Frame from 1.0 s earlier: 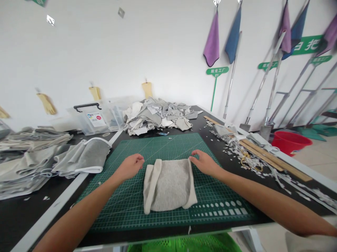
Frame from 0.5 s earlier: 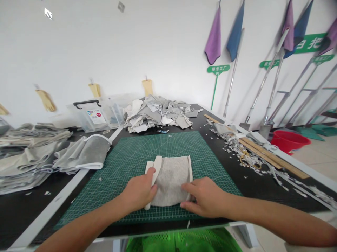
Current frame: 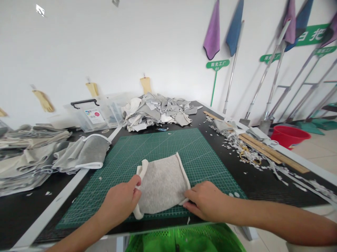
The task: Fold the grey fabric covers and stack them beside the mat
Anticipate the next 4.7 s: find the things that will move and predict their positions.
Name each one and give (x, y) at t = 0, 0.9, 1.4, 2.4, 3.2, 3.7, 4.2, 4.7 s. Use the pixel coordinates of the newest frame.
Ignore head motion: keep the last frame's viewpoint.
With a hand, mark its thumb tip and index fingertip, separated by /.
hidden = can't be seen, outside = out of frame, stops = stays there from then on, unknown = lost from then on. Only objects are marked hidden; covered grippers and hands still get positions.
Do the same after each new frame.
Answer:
light grey fabric cover with rolled edges: (162, 184) (160, 184) (168, 159) (170, 158) (167, 155) (167, 154) (168, 152) (168, 150)
left hand: (136, 187)/(139, 185) (142, 174)/(141, 174) (152, 151)/(153, 153) (155, 181)/(160, 177) (147, 175)/(147, 176) (146, 174)/(153, 169) (147, 170)/(150, 168) (149, 168)/(152, 164)
right hand: (186, 204)/(191, 201) (175, 168)/(188, 175) (184, 149)/(184, 151) (181, 182)/(182, 182) (189, 173)/(189, 173) (188, 170)/(183, 168) (188, 167)/(189, 166) (188, 167)/(187, 167)

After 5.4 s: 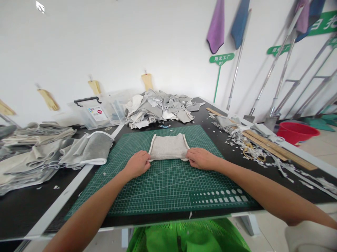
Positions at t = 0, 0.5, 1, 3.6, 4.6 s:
right hand: (190, 160)/(190, 161) (195, 160)/(192, 161) (196, 156)/(194, 157) (192, 157)/(193, 154) (192, 157)/(193, 154)

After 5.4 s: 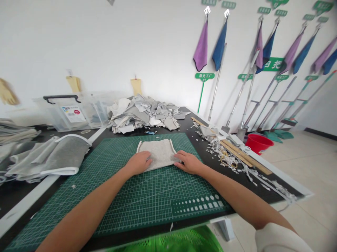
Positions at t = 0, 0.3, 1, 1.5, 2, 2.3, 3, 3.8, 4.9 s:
light grey fabric cover with rolled edges: (158, 153) (158, 153) (158, 154) (157, 154) (155, 156) (156, 156) (156, 162) (159, 157) (165, 155)
left hand: (152, 160)/(152, 155) (159, 165)/(160, 159) (148, 150)/(144, 146) (145, 151)/(138, 153) (143, 150)/(141, 150) (146, 149)/(144, 149) (148, 157)/(148, 147) (147, 144)/(148, 142) (157, 145)/(154, 149)
right hand: (176, 164)/(174, 157) (176, 164)/(174, 158) (177, 160)/(176, 151) (177, 159)/(177, 156) (176, 161)/(176, 157) (177, 161)/(176, 158) (175, 165)/(173, 155) (176, 187)/(167, 168) (172, 173)/(170, 164)

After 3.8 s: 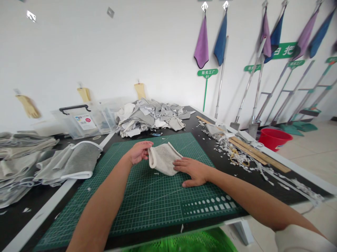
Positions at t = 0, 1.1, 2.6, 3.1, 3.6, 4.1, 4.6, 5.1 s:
light grey fabric cover with rolled edges: (165, 159) (171, 156) (173, 156) (172, 156) (171, 150) (171, 156) stops
left hand: (152, 146)/(153, 144) (163, 147)/(160, 151) (164, 140)/(165, 135) (162, 145)/(163, 137) (176, 164)/(179, 158) (159, 149)/(157, 147) (167, 151)/(160, 148) (169, 147)/(169, 145)
right hand: (184, 188)/(173, 169) (179, 174)/(177, 165) (180, 173)/(179, 167) (180, 173)/(179, 167) (180, 173)/(178, 167) (180, 173)/(177, 166) (181, 177)/(175, 170) (180, 177)/(175, 171)

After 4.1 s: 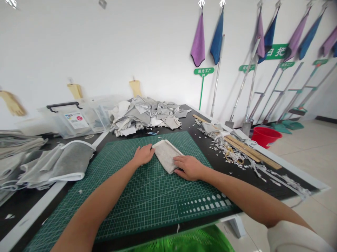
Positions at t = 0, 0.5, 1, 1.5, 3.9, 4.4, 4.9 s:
light grey fabric cover with rolled edges: (167, 155) (169, 156) (169, 154) (169, 152) (97, 156) (94, 154) (91, 152)
left hand: (155, 149)/(153, 146) (163, 150)/(156, 148) (165, 146)/(165, 144) (168, 150)/(169, 148) (96, 168)/(96, 167) unknown

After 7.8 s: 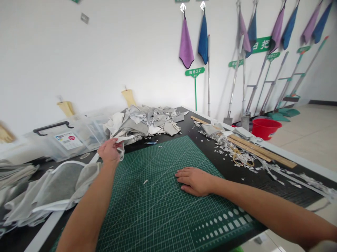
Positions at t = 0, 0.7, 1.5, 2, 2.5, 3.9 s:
grey fabric cover: (122, 140) (142, 166) (166, 142) (161, 143) (159, 158) (171, 198)
left hand: (116, 141)/(117, 140) (131, 169)/(128, 150) (177, 178)/(148, 136) (130, 134)/(132, 132) (107, 136)/(101, 131) (141, 162)/(137, 164)
right hand: (184, 189)/(178, 184) (177, 186)/(175, 153) (159, 110)/(160, 124) (170, 96)/(169, 103) (199, 72)/(199, 92) (182, 149)/(179, 149)

